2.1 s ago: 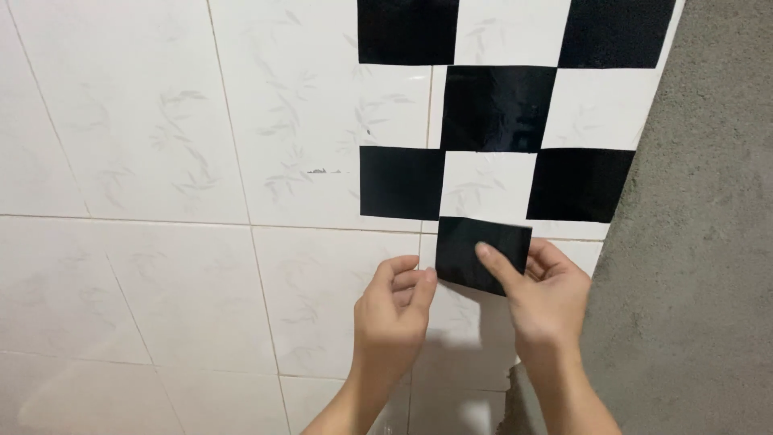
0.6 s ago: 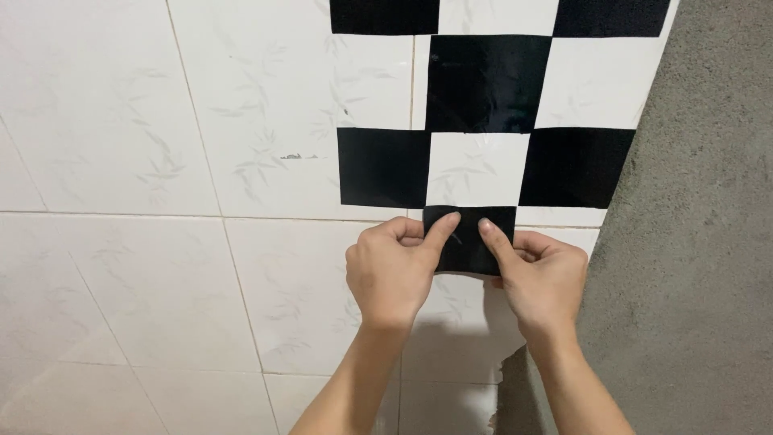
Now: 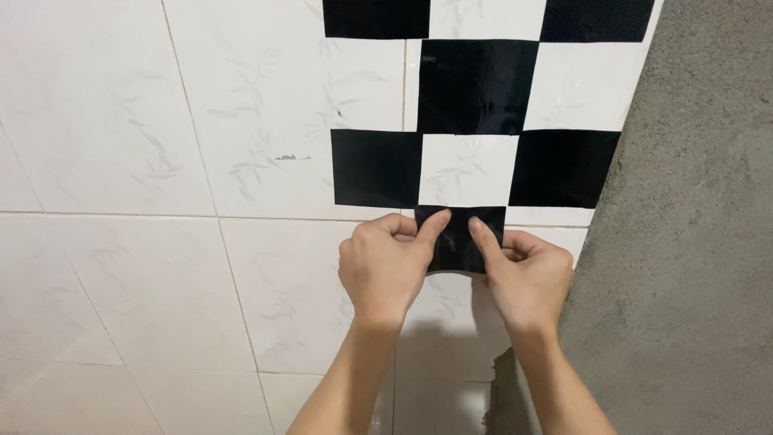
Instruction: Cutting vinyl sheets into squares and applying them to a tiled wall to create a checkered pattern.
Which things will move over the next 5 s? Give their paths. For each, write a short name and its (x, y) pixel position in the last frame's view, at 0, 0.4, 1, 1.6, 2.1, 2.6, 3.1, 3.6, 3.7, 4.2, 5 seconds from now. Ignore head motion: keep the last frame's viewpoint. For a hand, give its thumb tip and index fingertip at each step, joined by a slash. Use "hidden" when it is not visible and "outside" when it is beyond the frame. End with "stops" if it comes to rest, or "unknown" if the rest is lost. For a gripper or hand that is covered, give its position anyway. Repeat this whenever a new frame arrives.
black vinyl square: (459, 240) (458, 243) (459, 240) (457, 240) (457, 241) (461, 240) (420, 241) stops
black vinyl square: (376, 168) (376, 168) (376, 168) (376, 168) (376, 168) (376, 168) (376, 168) (380, 201) (381, 198) (364, 198) (369, 203)
left hand: (439, 219)/(422, 239) (438, 212)/(409, 248) (443, 221)/(414, 249) (437, 219)/(391, 259) (461, 280)/(436, 229) (443, 325)/(427, 266) (401, 164)/(406, 145) (420, 137)/(411, 137) (426, 131)/(411, 134) (415, 147)/(408, 137) (352, 200)/(348, 190)
right hand: (478, 230)/(486, 245) (483, 229)/(490, 256) (488, 228)/(488, 257) (482, 227)/(496, 273) (486, 227)/(501, 280) (488, 229)/(518, 252) (454, 233)/(465, 227) (439, 227)/(455, 215) (455, 213)/(471, 205) (417, 205)/(437, 167) (417, 216)/(408, 198)

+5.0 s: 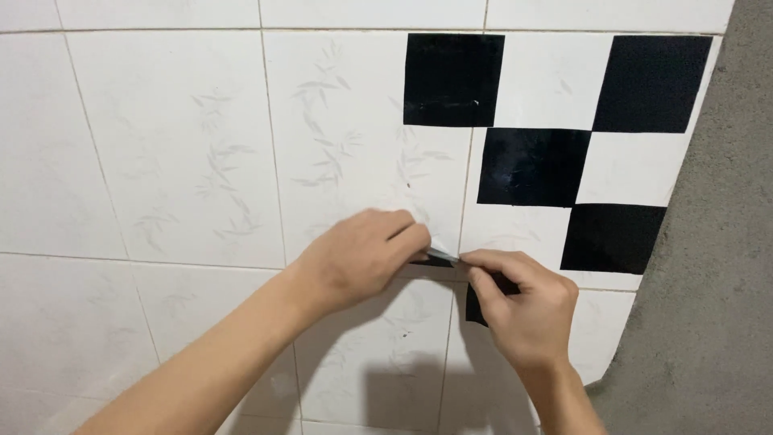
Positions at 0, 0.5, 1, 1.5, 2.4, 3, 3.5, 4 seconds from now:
black vinyl square: (432, 257) (423, 242) (427, 239) (427, 240) (429, 237) (429, 234) (428, 221) (428, 221)
left hand: (419, 255)/(416, 246) (380, 245)/(385, 237) (416, 222)/(411, 219) (417, 215)/(413, 217) (417, 213)/(410, 216) (418, 214)/(376, 178) (455, 289)/(449, 218) (456, 285)/(411, 211)
right hand: (474, 271)/(466, 254) (454, 270)/(476, 228) (479, 265)/(491, 232) (463, 270)/(468, 238) (455, 263)/(462, 220) (459, 261)/(470, 205) (445, 298)/(453, 227) (454, 277)/(486, 188)

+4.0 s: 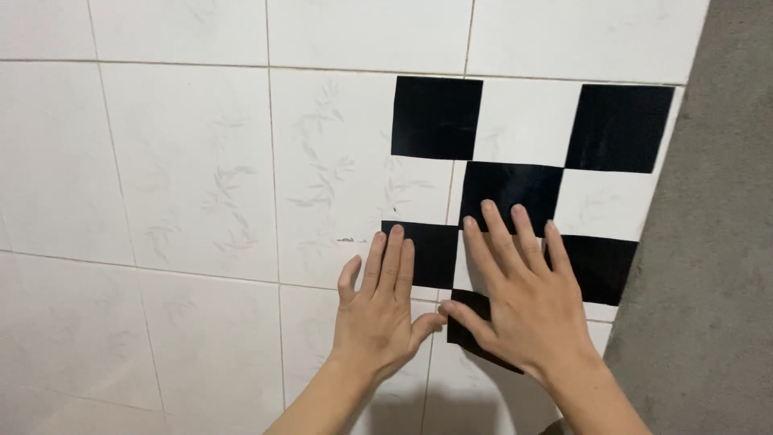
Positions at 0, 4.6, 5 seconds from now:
white slotted plastic scraper: hidden (524, 428) (439, 304)
right hand: (443, 305)/(475, 222) outside (549, 343)/(552, 320)

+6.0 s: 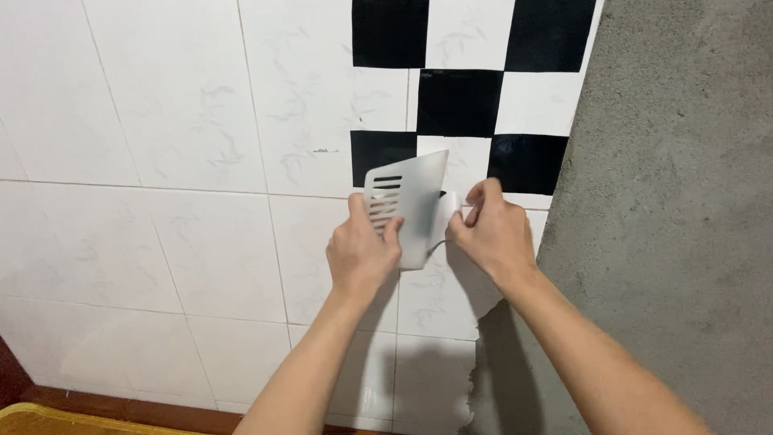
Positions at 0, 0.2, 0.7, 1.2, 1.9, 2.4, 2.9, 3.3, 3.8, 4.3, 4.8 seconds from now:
black vinyl square: (436, 217) (435, 215) (432, 213) (422, 213) (468, 224) stops
white slotted plastic scraper: (405, 209) (403, 209) (379, 204) (355, 203) (412, 208) (437, 209) (442, 213) (374, 202) (445, 236) (444, 258) (444, 248)
small white backing paper square: (448, 217) (445, 220) (464, 215) (464, 212) (473, 219) (496, 215) (511, 235) hidden hidden hidden hidden
left hand: (397, 222)/(367, 210) (396, 223)/(366, 211) (374, 215)/(344, 203) (355, 217)/(322, 208) (417, 220)/(392, 209) (429, 222)/(405, 210) (433, 226)/(407, 211) (373, 216)/(348, 203) (443, 267)/(450, 237) (427, 274)/(426, 236) (428, 272)/(436, 227)
right hand: (459, 219)/(470, 207) (467, 215)/(460, 210) (466, 229)/(444, 225) (464, 233)/(449, 226) (494, 226)/(477, 212) (519, 229)/(501, 216) (509, 238)/(524, 243) (522, 237)/(530, 237) (465, 275)/(454, 219) (460, 285)/(450, 238) (464, 273)/(452, 229)

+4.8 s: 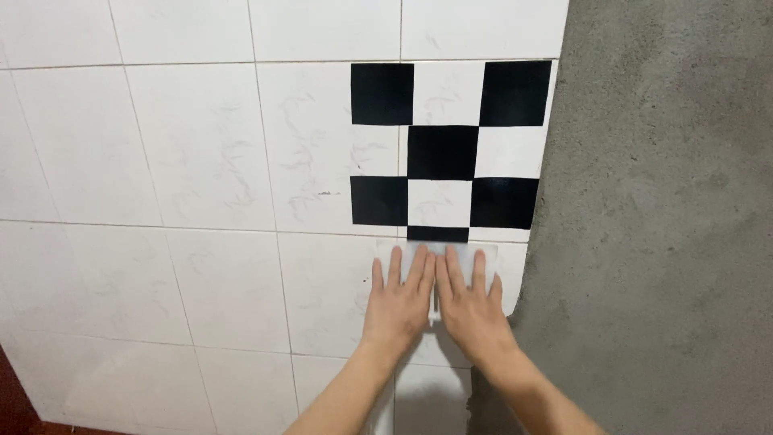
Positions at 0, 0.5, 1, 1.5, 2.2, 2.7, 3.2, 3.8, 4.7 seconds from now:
white slotted plastic scraper: (435, 273) (439, 271) (441, 269) (445, 262) (447, 278) outside outside stops
left hand: (423, 297)/(429, 256) (419, 287)/(434, 252) (422, 286)/(435, 254) (425, 276)/(439, 243) (425, 285)/(440, 253) outside outside outside outside
right hand: (456, 297)/(443, 256) (463, 292)/(444, 256) (461, 296)/(445, 259) (464, 287)/(451, 248) (469, 295)/(451, 259) outside outside outside outside

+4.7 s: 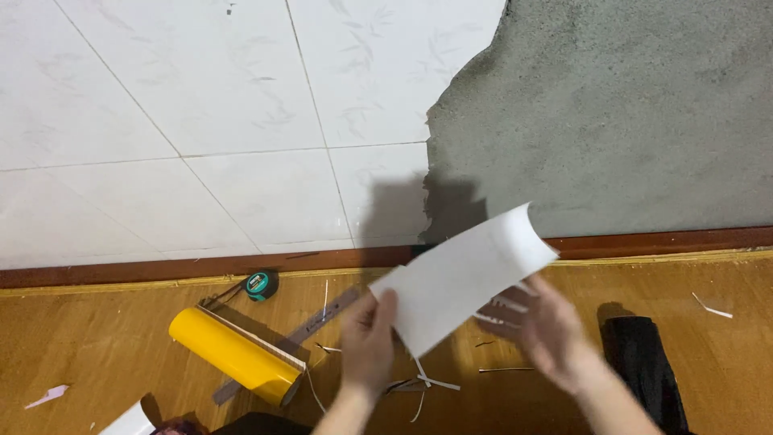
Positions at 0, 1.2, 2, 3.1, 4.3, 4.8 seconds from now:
long black vinyl sheet with white backing: (461, 280) (589, 257) (550, 251) (536, 254) (521, 264) (520, 341)
scissors: (399, 387) (410, 386) (438, 340) (442, 328) (428, 314) (399, 322)
left hand: (390, 298)/(408, 298) (381, 402)/(397, 377) (433, 373)/(447, 322) (446, 355)/(442, 320) (441, 345)/(431, 301) (409, 322)/(400, 304)
right hand: (539, 304)/(499, 262) (544, 294)/(560, 268) (506, 302)/(509, 276) (496, 302)/(497, 277) (498, 307)/(491, 286) (540, 312)/(444, 311)

